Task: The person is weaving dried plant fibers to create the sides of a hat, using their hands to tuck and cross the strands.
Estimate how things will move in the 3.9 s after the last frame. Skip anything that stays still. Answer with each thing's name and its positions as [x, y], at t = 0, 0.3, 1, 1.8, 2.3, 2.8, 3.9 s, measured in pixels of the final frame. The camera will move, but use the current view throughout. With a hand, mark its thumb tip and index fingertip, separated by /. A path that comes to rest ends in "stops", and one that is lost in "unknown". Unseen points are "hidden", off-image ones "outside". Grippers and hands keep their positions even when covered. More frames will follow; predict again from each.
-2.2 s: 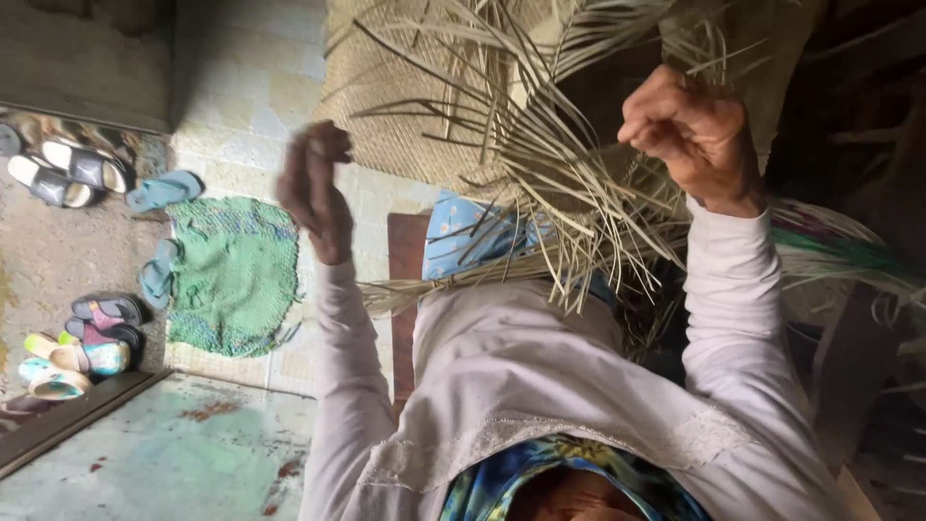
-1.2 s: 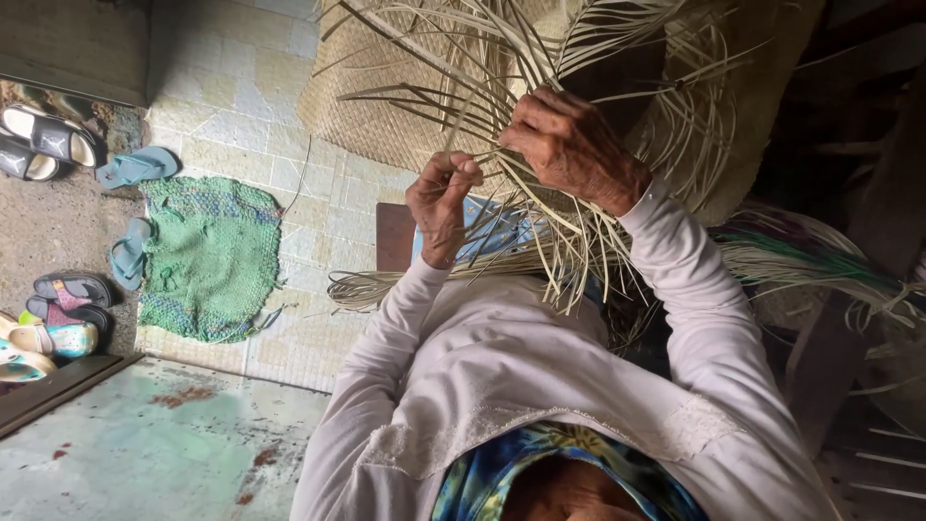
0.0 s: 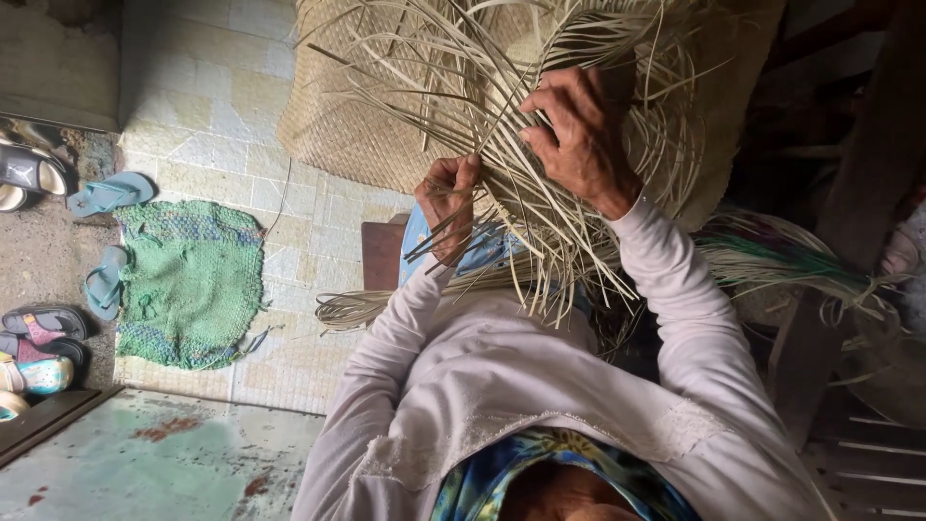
partly woven straw hat with loose fibers: [557, 123] [556, 122] [545, 133] [549, 137] [554, 141] [553, 159] [541, 156]
left hand: [471, 157]/[471, 171] [472, 159]/[471, 169] [464, 171]/[471, 173] [471, 161]/[475, 168] [480, 161]/[475, 177] [478, 155]/[485, 157] [495, 148]/[503, 153]
right hand: [527, 122]/[533, 104] [526, 126]/[526, 109] [474, 151]/[464, 157] [471, 126]/[465, 136] [477, 133]/[476, 143] [484, 159]/[486, 144] [497, 137]/[510, 146]

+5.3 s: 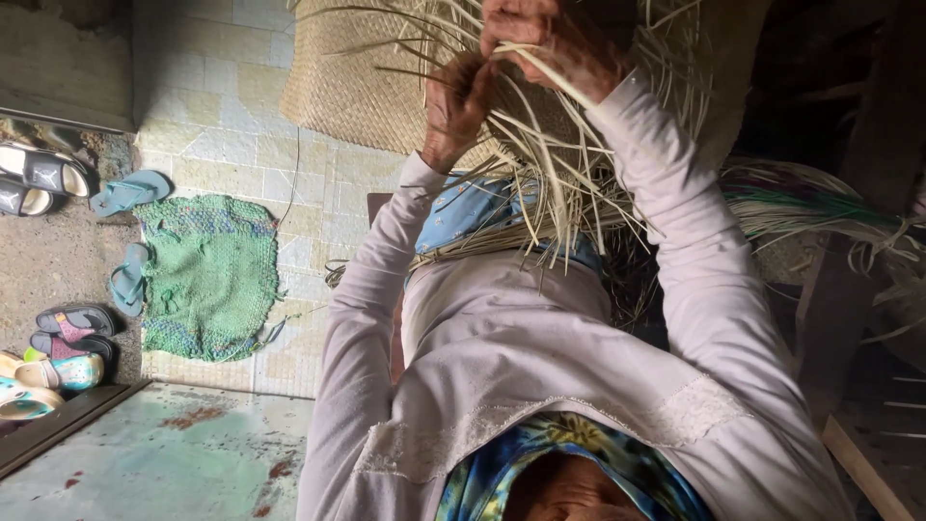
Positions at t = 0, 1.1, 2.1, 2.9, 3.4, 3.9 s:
partly woven straw hat with loose fibers: [557, 65] [551, 84] [566, 103] [556, 93] [546, 86] [537, 69]
left hand: [490, 65]/[498, 76] [481, 40]/[483, 57] [473, 28]/[463, 53] [486, 60]/[493, 64] [451, 86]/[460, 100] [416, 142]/[414, 157]
right hand: [498, 41]/[488, 53] [537, 59]/[531, 73] [695, 142]/[696, 155] [827, 123]/[807, 126] [462, 132]/[459, 139] [496, 66]/[508, 71]

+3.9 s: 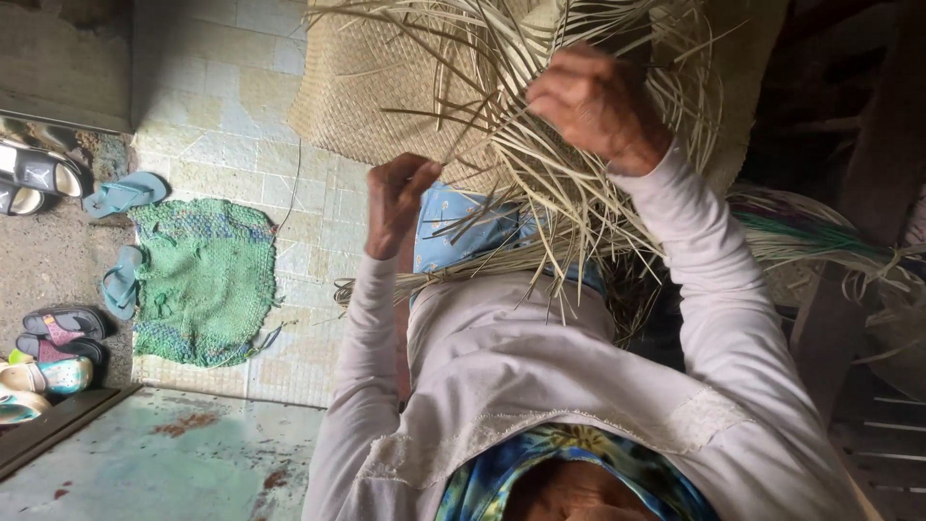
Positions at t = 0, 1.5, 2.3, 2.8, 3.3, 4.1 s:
partly woven straw hat with loose fibers: [567, 98] [560, 113] [556, 115] [555, 120] [552, 108] [568, 105]
left hand: [440, 165]/[436, 179] [481, 132]/[483, 139] [480, 136]/[483, 140] [480, 140]/[479, 144] [482, 131]/[495, 125] [488, 112]/[498, 113]
right hand: [527, 94]/[537, 99] [503, 101]/[519, 91] [477, 140]/[484, 130] [492, 108]/[484, 120] [485, 130]/[491, 132] [489, 111]/[493, 115]

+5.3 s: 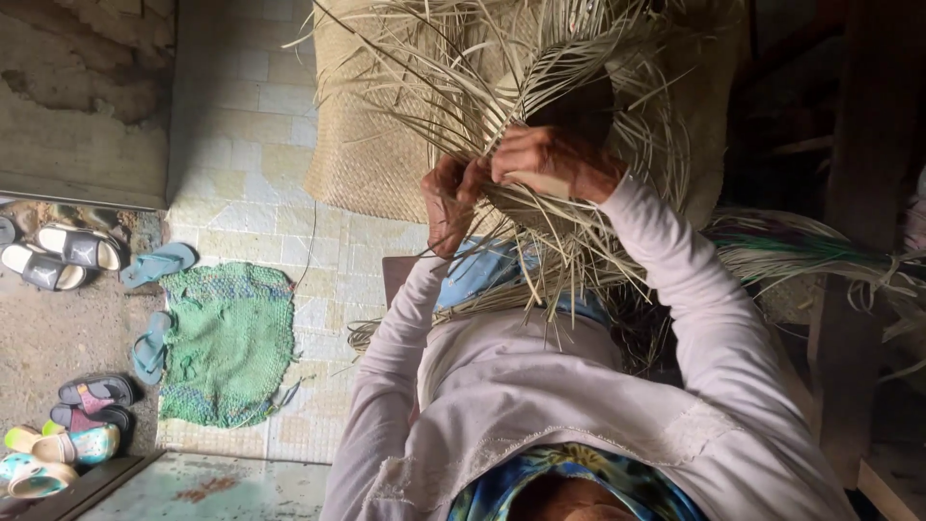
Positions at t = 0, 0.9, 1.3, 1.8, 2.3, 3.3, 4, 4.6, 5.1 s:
partly woven straw hat with loose fibers: [556, 148] [551, 122] [549, 126] [560, 147] [554, 148] [633, 122] [607, 152] [605, 151] [646, 182]
left hand: [483, 158]/[483, 169] [478, 155]/[477, 179] [485, 153]/[486, 175] [478, 153]/[480, 171] [484, 149]/[486, 170] [475, 171]/[472, 167] [681, 205]/[697, 197] [646, 183]/[657, 179] [532, 262]/[520, 183]
right hand: [499, 180]/[507, 180] [503, 168]/[515, 179] [517, 185]/[524, 191] [606, 223]/[611, 226] [600, 268]/[601, 266] [729, 195]/[751, 182] [553, 260]/[602, 219] [536, 257]/[576, 231] [591, 273]/[587, 275]

